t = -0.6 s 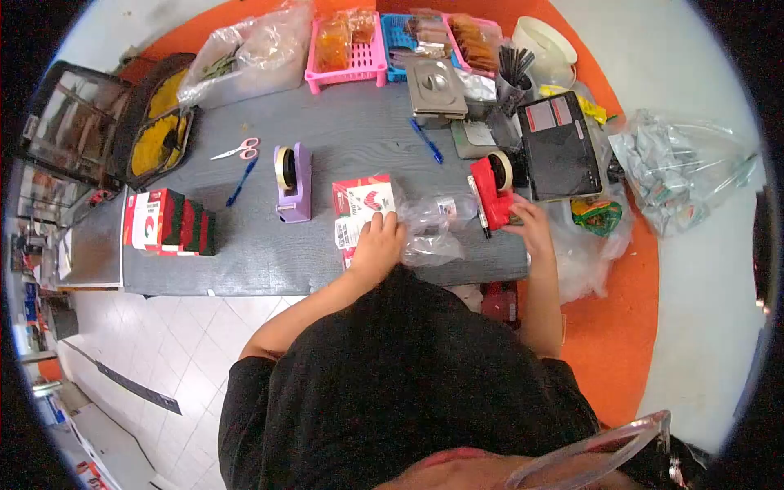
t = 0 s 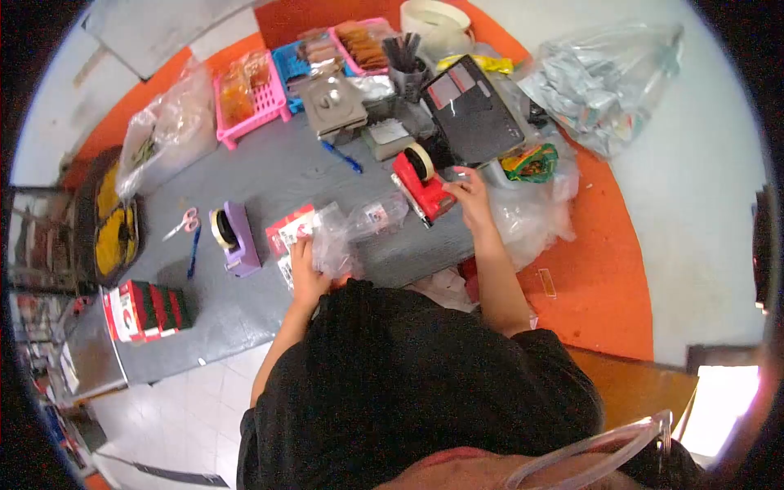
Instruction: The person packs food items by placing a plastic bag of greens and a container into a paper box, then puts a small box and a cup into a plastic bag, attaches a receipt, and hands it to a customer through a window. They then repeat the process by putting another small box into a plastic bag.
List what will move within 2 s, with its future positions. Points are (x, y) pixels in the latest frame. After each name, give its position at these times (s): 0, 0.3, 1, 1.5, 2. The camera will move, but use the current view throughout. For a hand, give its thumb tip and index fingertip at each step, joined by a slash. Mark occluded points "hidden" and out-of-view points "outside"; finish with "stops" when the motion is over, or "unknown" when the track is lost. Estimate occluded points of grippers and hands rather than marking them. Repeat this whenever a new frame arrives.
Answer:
crumpled clear plastic bag: (333, 246) (331, 245) (311, 242) (287, 218) (296, 252)
left hand: (329, 264)/(317, 239) (329, 261)/(317, 238) (323, 265)/(321, 248) (315, 249)/(318, 238) (313, 274)/(325, 267)
right hand: (445, 187)/(454, 172) (458, 211)/(475, 197) (458, 235)/(478, 228) (444, 273)/(468, 271) (418, 459)/(442, 460)

